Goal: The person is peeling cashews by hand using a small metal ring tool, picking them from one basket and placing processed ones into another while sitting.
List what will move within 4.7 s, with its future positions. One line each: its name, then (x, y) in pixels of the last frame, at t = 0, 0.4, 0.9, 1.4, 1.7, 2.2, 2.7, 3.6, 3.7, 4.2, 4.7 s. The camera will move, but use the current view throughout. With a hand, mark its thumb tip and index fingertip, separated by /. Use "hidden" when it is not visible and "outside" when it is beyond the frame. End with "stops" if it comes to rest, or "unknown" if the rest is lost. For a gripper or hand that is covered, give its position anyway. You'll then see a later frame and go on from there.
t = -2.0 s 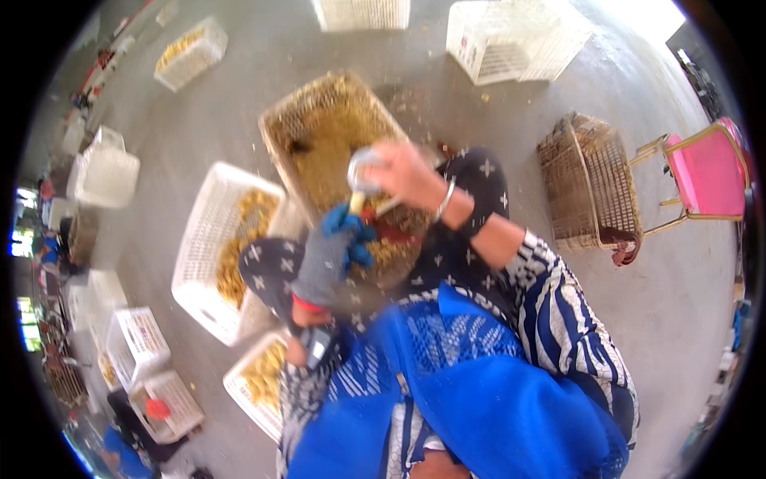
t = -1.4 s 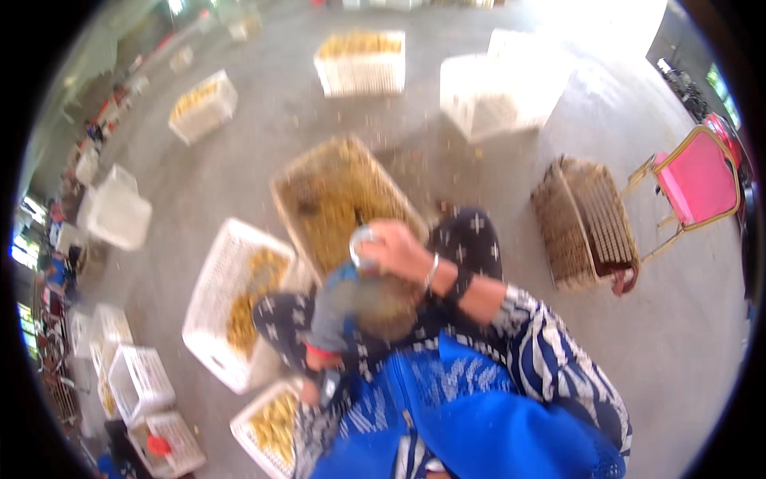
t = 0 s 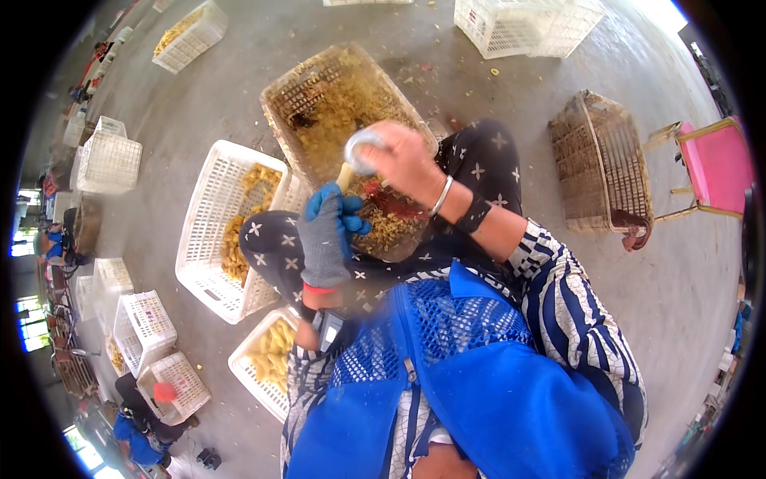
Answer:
round metal ring peeler: (365, 151) (356, 162) (361, 172) (394, 128) (363, 165) (373, 135) (360, 165) (377, 171) (381, 161) (376, 139) (370, 135)
small yellow ginger piece: (343, 178) (343, 191) (347, 188) (350, 184) (364, 195) (346, 187) (343, 193) (332, 194) (337, 194) (347, 197) hidden
left hand: (333, 191)/(343, 187) (328, 194)/(342, 190) (335, 189)/(349, 188) (329, 192)/(342, 187) (354, 193)/(368, 197) (324, 192)/(347, 187) (320, 193)/(341, 191) (335, 193)/(348, 190) (339, 198)/(351, 194) (358, 211)/(360, 202) (340, 199)/(343, 189)
right hand: (362, 151)/(362, 141) (353, 158)/(347, 157) (359, 171)/(359, 163) (385, 123)/(387, 124) (359, 159)/(360, 161) (364, 140)/(366, 134) (359, 168)/(357, 159) (372, 166)/(365, 168) (378, 156)/(372, 158) (372, 139)/(372, 133) (364, 126)/(359, 130)

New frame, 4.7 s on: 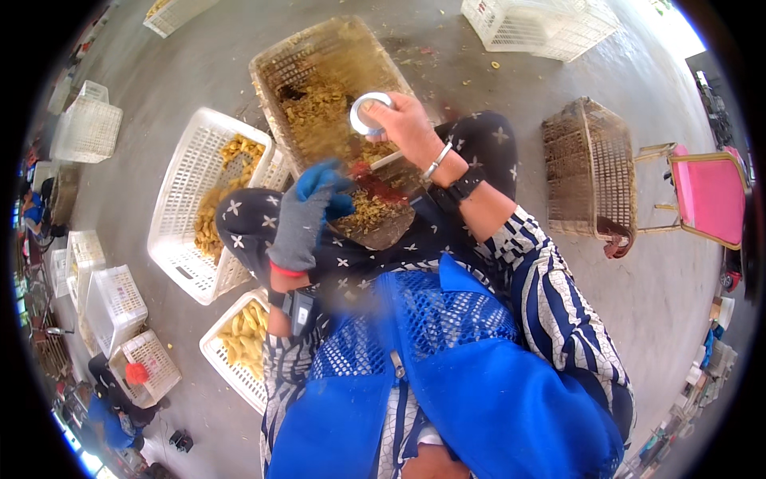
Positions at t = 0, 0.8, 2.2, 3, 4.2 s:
round metal ring peeler: (371, 114) (479, 80) (346, 77) (308, 79) (320, 55)
left hand: (333, 178)/(337, 166) (394, 158)/(395, 155) (341, 97)/(344, 99) (305, 101)/(316, 108) (294, 83)/(307, 88)
right hand: (366, 104)/(360, 107) (487, 71)/(471, 76) (340, 71)/(335, 76) (303, 74)/(304, 72) (314, 54)/(314, 56)

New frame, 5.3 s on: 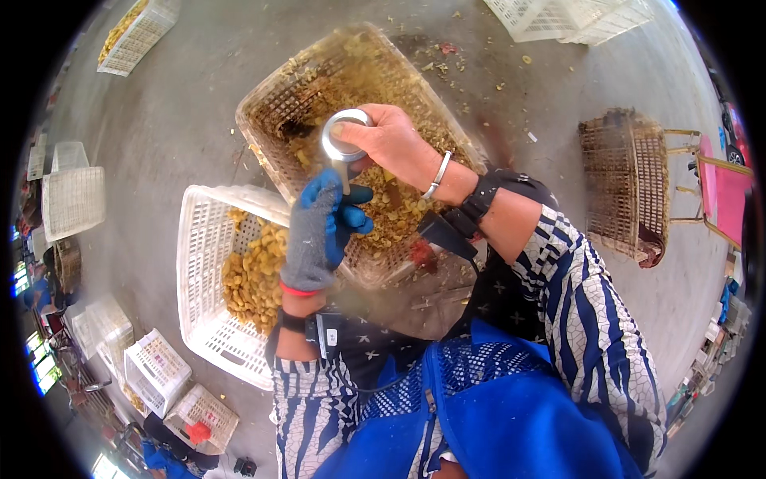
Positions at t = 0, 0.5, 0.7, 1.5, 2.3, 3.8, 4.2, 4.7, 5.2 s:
round metal ring peeler: (347, 135) (374, 95) (339, 143) (352, 125) (350, 124) (338, 146) (363, 124) (384, 114) (359, 160)
small yellow ginger piece: (342, 175) (334, 158) (334, 159) (334, 162) (337, 162) (322, 175) (336, 177) (346, 189) (325, 187)
left hand: (329, 175)/(346, 171) (328, 176)/(338, 168) (332, 181)/(332, 168) (322, 172)/(338, 167) (320, 172)/(338, 167) (307, 178)/(328, 168) (323, 192)/(332, 173) (331, 195)/(335, 175) (348, 185)/(335, 163)
right hand: (339, 128)/(334, 133) (361, 106)/(356, 105) (334, 140)/(333, 138) (340, 127)/(339, 131) (340, 123)/(338, 128) (338, 139)/(335, 129) (355, 117)/(357, 120) (370, 109)/(371, 112) (350, 145)/(331, 154)

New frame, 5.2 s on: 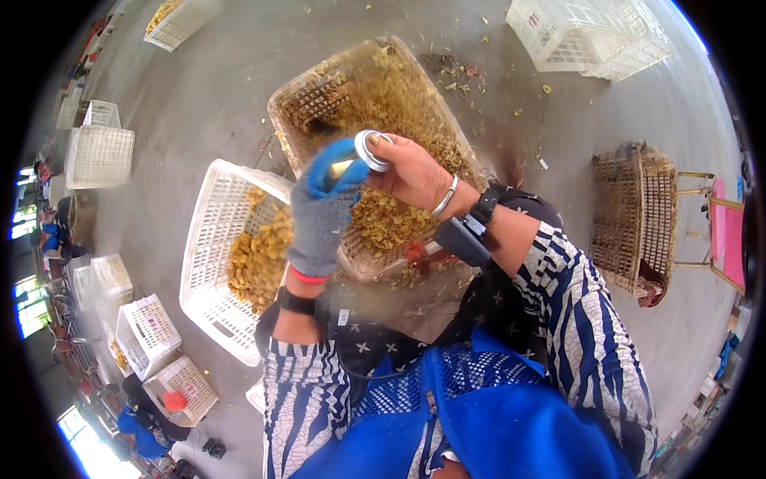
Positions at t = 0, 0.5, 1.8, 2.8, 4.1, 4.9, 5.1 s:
round metal ring peeler: (375, 151) (398, 125) (373, 162) (402, 117) (395, 131) (389, 155) (385, 160)
small yellow ginger piece: (341, 169) (343, 165) hidden (352, 180) hidden hidden hidden
left hand: (361, 170)/(353, 150) (364, 163)/(359, 149) (375, 181)/(374, 169) (379, 184)/(372, 146) (254, 303)/(250, 297) (264, 237)/(259, 233) (314, 230)/(314, 220)
right hand: (369, 136)/(351, 142) (393, 116)/(386, 117) (370, 165)/(367, 156) (398, 106)/(390, 106) (389, 122)/(387, 125) (386, 146)/(385, 149) (381, 152)/(381, 153)

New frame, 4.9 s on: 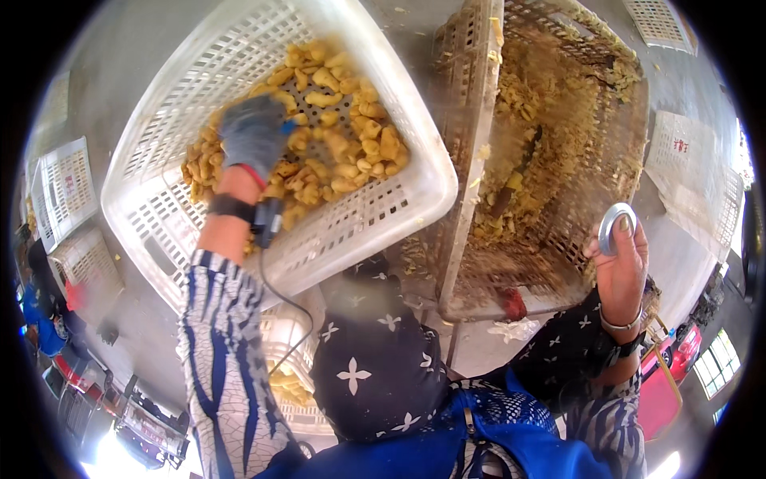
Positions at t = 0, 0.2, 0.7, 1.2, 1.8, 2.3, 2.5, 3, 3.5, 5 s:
round metal ring peeler: (616, 229) (608, 227) (609, 243) (600, 245) (599, 253) (616, 264) (629, 257) (638, 285) (633, 219) (635, 226)
long yellow ginger piece: hidden hidden hidden hidden hidden hidden (292, 136) (585, 323) (606, 250) (600, 252)
left hand: (297, 131)/(285, 118) (393, 169)/(395, 152) (279, 112)/(283, 96) (283, 111)/(278, 101) (323, 138)/(324, 130) (323, 156)/(314, 133) (287, 136)/(296, 126) (625, 313)/(601, 282) (621, 244)/(604, 239) (619, 244)/(599, 237)
right hand: (623, 220)/(612, 213) (614, 219)/(605, 209) (616, 235)/(605, 224) (608, 237)/(595, 226) (606, 243)/(593, 230) (628, 254)/(610, 244) (641, 251)/(622, 238) (642, 293)/(639, 267) (638, 219)/(639, 201) (640, 229)/(629, 211)

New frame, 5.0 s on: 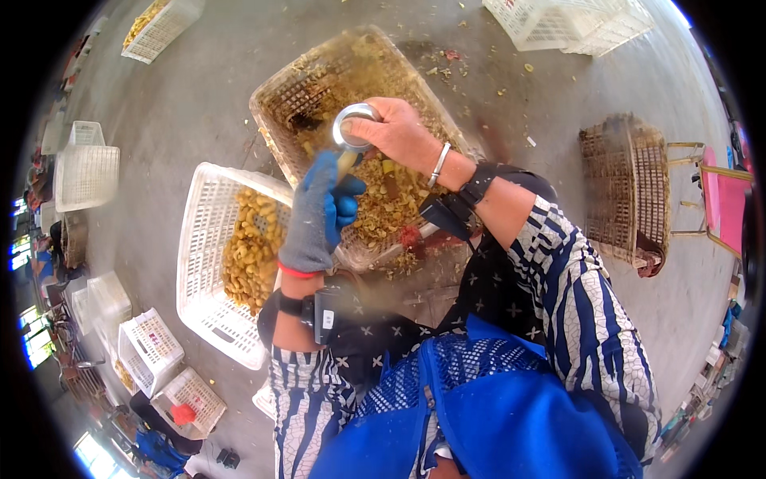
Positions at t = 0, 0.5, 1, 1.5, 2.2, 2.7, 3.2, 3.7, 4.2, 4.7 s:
round metal ring peeler: (357, 127) (405, 80) (359, 116) (340, 144) (351, 130) (359, 140) (363, 145) (366, 129) (371, 120) (392, 95)
long yellow ginger piece: (345, 165) (336, 153) (331, 156) (320, 168) (325, 159) (312, 145) (335, 152) (357, 160) (354, 158) (353, 149)
left hand: (325, 154)/(351, 157) (314, 150)/(348, 148) (312, 154)/(330, 161) (299, 160)/(316, 179) (302, 161)/(337, 157) (319, 153)/(322, 133) (349, 169)/(362, 162) (360, 176)/(366, 167) (364, 165)/(357, 147) (352, 164)/(354, 150)
right hand: (348, 127)/(344, 127) (390, 84)/(389, 83) (346, 119)/(346, 120) (337, 138)/(334, 130) (346, 132)/(341, 132) (352, 131)/(346, 141) (357, 142)/(350, 131) (363, 121)/(359, 110) (364, 114)/(363, 121) (382, 99)/(381, 92)

